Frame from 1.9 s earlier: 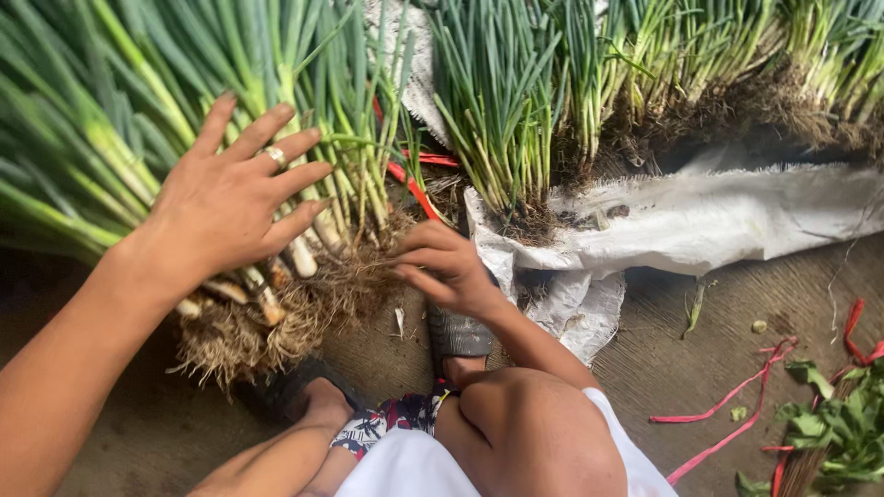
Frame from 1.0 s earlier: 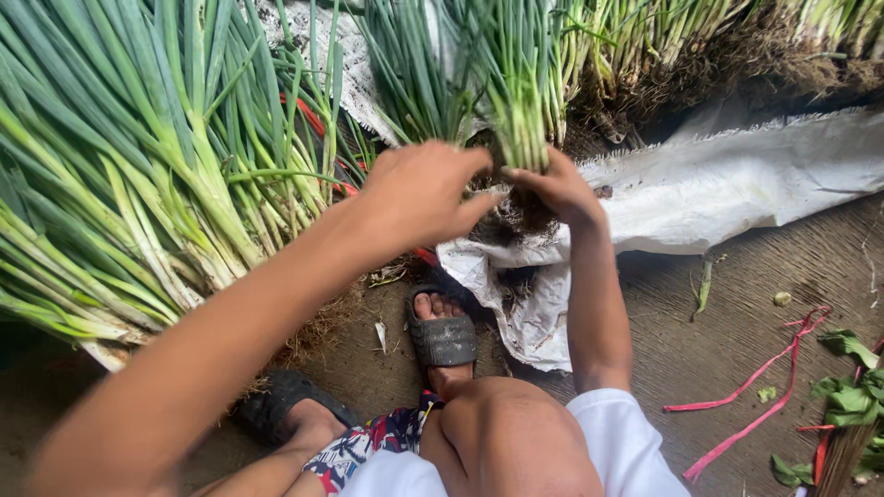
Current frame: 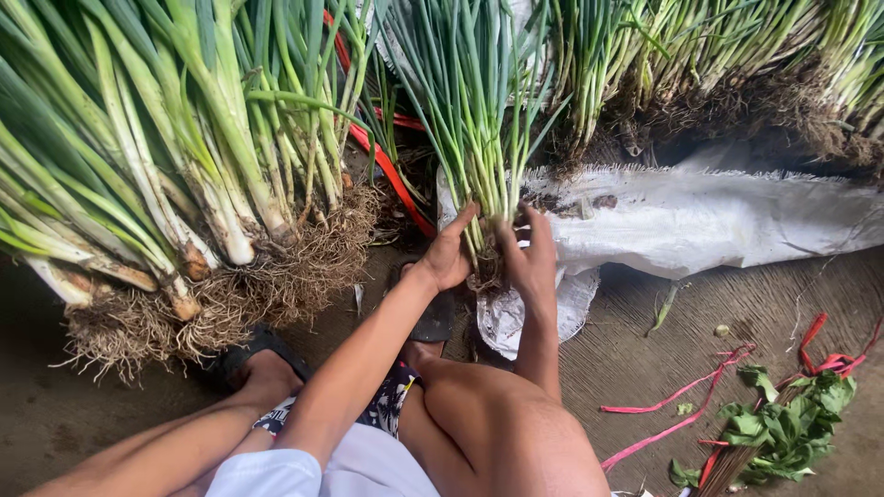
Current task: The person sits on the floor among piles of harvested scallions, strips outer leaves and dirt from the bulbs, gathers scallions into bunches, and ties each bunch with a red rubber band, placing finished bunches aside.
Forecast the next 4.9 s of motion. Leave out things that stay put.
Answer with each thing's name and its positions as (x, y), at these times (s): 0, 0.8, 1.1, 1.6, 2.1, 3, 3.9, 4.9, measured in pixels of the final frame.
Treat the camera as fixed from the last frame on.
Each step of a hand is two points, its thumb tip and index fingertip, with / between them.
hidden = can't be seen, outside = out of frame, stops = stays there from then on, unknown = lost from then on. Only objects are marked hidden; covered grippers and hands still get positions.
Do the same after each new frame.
small scallion bunch: (490, 131) (512, 142) (513, 125) (557, 164) (635, 166) (600, 159) (619, 167) outside
left hand: (468, 204)/(495, 203) (498, 208)/(521, 217) (487, 202)/(496, 194) (526, 296)/(533, 287) (467, 216)/(466, 214) (498, 228)/(494, 211) (505, 218)/(501, 209) (463, 196)/(446, 201)
right hand: (512, 220)/(524, 201) (515, 253)/(546, 222) (523, 247)/(535, 215) (546, 234)/(532, 214) (578, 199)/(575, 180) (553, 186)/(542, 164) (558, 203)/(554, 181) (204, 5)/outside

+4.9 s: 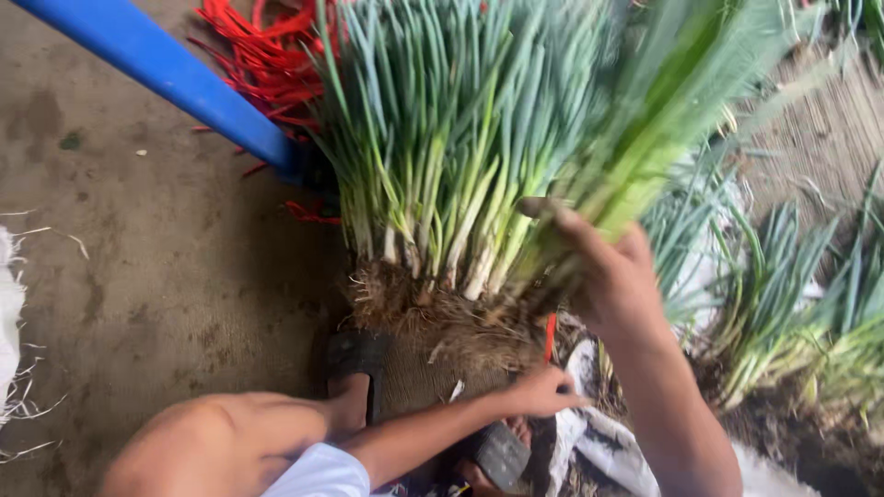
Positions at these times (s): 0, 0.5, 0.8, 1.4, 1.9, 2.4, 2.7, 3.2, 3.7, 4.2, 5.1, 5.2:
small scallion bunch: (633, 163) (523, 132) (525, 132) hidden hidden hidden hidden hidden hidden hidden hidden hidden
small scallion bunch: (628, 329) (628, 329) (628, 329) (628, 329) (638, 340) (630, 327) (623, 337) (626, 356) (614, 349) (608, 352) (605, 350) (603, 346)
right hand: (567, 217)/(548, 205) (479, 201)/(515, 157) (487, 210)/(529, 157) (659, 451)/(667, 443) (606, 414)/(623, 409) (592, 402)/(620, 403) (592, 436)/(607, 414) (646, 465)/(645, 433) (612, 424)/(602, 423) (605, 439)/(591, 435) (611, 448)/(615, 432) (593, 434)/(603, 422)

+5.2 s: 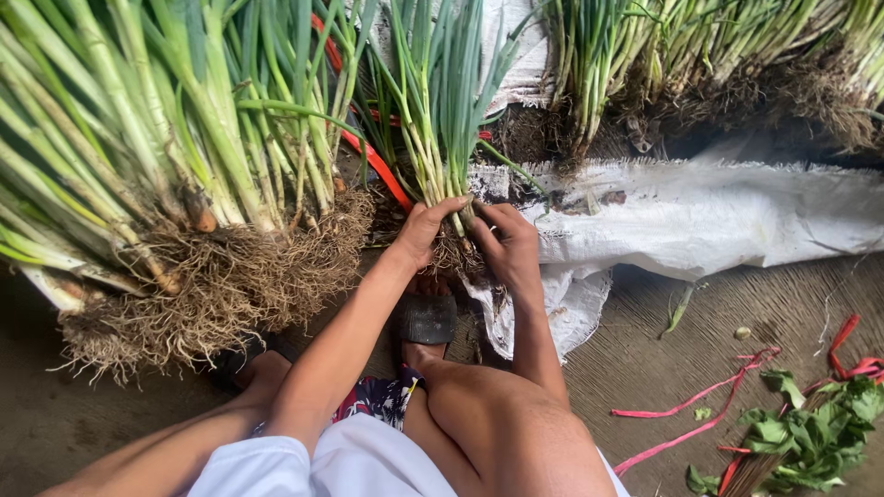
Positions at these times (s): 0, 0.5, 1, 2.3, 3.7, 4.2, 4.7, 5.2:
left hand: (461, 199)/(470, 195) (471, 200)/(479, 200) (437, 169)/(476, 169) (463, 191)/(469, 188) (451, 171)/(468, 173) (460, 178)/(462, 170) (454, 179)/(442, 170) (458, 181)/(462, 167)
right hand: (473, 223)/(477, 205) (474, 223)/(480, 218) (482, 228)/(480, 216) (480, 220)/(485, 207) (452, 273)/(454, 264) (459, 227)/(464, 220) (463, 288)/(460, 281) (455, 237)/(456, 228)

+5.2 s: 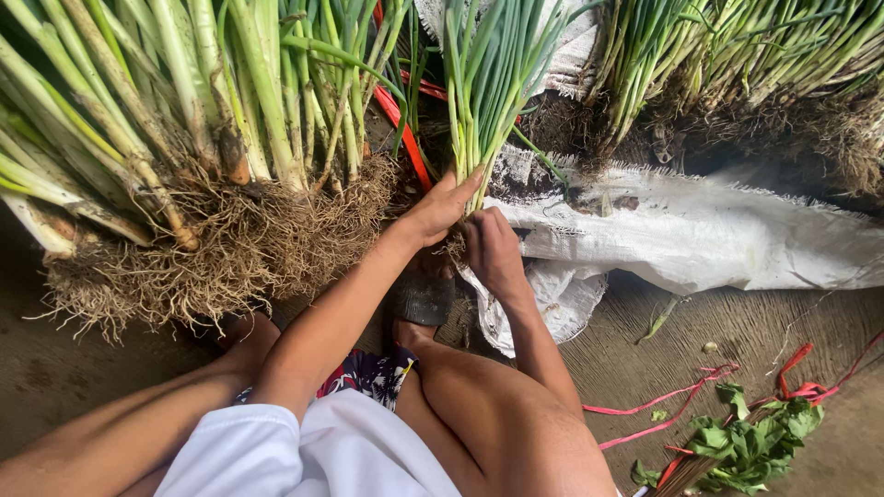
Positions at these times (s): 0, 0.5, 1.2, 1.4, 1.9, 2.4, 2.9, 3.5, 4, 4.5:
small scallion bunch: (481, 108) (470, 109) (497, 102) (530, 97) outside outside outside outside hidden hidden
left hand: (480, 169)/(482, 154) (476, 172)/(480, 165) (529, 224)/(535, 216) (523, 254)/(521, 238) (475, 362)/(461, 210) outside outside outside outside outside
right hand: (469, 227)/(473, 218) (499, 279)/(489, 271) (577, 219)/(598, 207) (511, 213)/(522, 192) (533, 101)/(564, 46) outside outside/(23, 25) (337, 77)/outside outside (300, 124)/(243, 25)

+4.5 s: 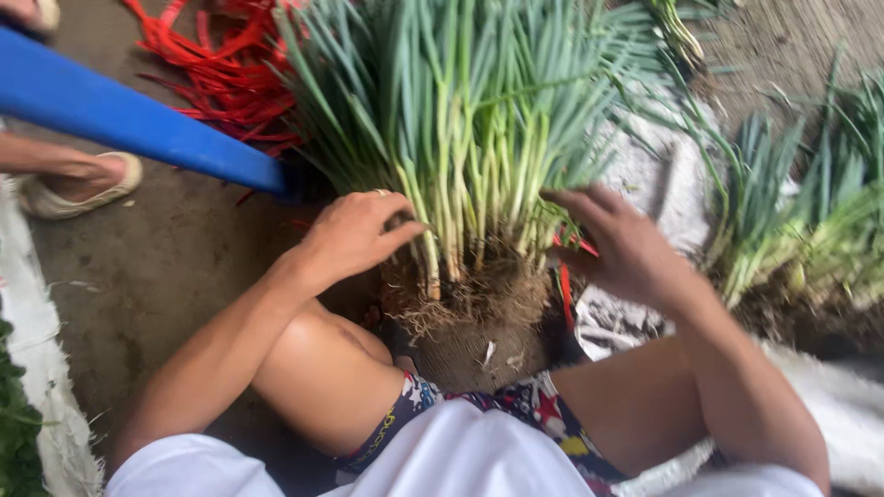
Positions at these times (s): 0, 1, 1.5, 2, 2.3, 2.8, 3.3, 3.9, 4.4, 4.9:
large scallion bundle: (463, 138) (463, 138) (463, 138) (463, 138) (463, 138) (463, 138) (450, 107) (462, 88) (479, 89) (462, 80)
red plastic tie strip: (565, 290) (561, 233) (565, 198) (329, 186) (295, 207) (269, 216) (223, 199) (353, 176) (397, 153) (386, 133)
left hand: (424, 229)/(409, 213) (328, 205)/(334, 211) (300, 225)/(305, 224) (322, 229)/(324, 211) (332, 232)/(325, 220) (336, 227)/(333, 227) (252, 161)/(245, 144) (358, 175)/(375, 165) (377, 152)/(386, 163) (391, 156)/(357, 113)
right hand: (561, 245)/(554, 203) (613, 240)/(608, 231) (715, 222)/(711, 187) (376, 140)/(376, 144) (335, 191)/(344, 188) (335, 218)/(336, 201) (361, 212)/(356, 177) (410, 145)/(438, 183) (547, 128)/(531, 160) (531, 101)/(511, 148)

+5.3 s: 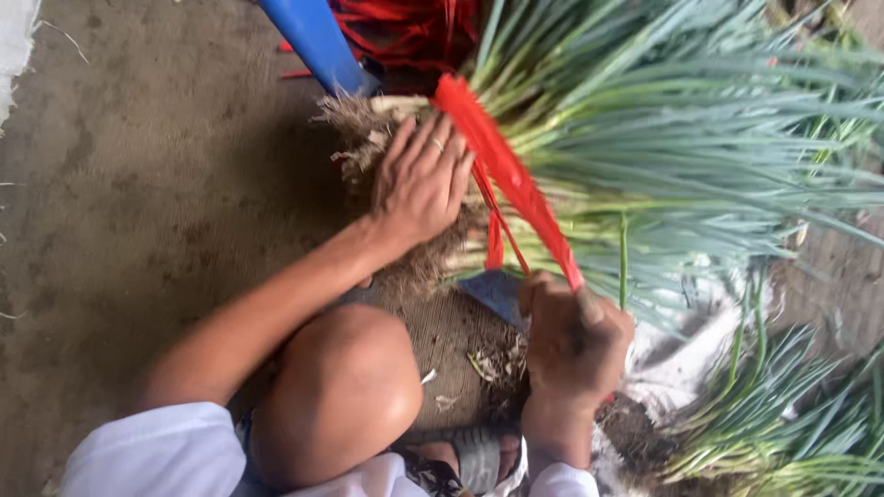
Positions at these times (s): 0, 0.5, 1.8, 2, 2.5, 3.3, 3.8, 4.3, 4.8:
large scallion bundle: (580, 145) (589, 162) (631, 161) (621, 190) (550, 183) (557, 153) (556, 149) (563, 168) (578, 156)
red plastic tie strip: (514, 248) (529, 283) (568, 262) (485, 265) (446, 256) (480, 192) (562, 220) (520, 288) (503, 250)
left hand: (466, 161)/(460, 111) (482, 247)/(498, 218) (527, 270)/(495, 264) (461, 221)/(446, 250) (435, 226)/(424, 251) (471, 192)/(447, 226) (536, 220)/(532, 231) (473, 252)/(475, 243) (476, 252)/(490, 246)
right hand: (600, 312)/(575, 353) (661, 381)/(622, 408) (578, 306)/(566, 272) (558, 303)/(572, 295) (473, 286)/(578, 290) (416, 275)/(495, 196) (484, 268)/(485, 257) (552, 302)/(550, 281) (523, 271)/(536, 266)

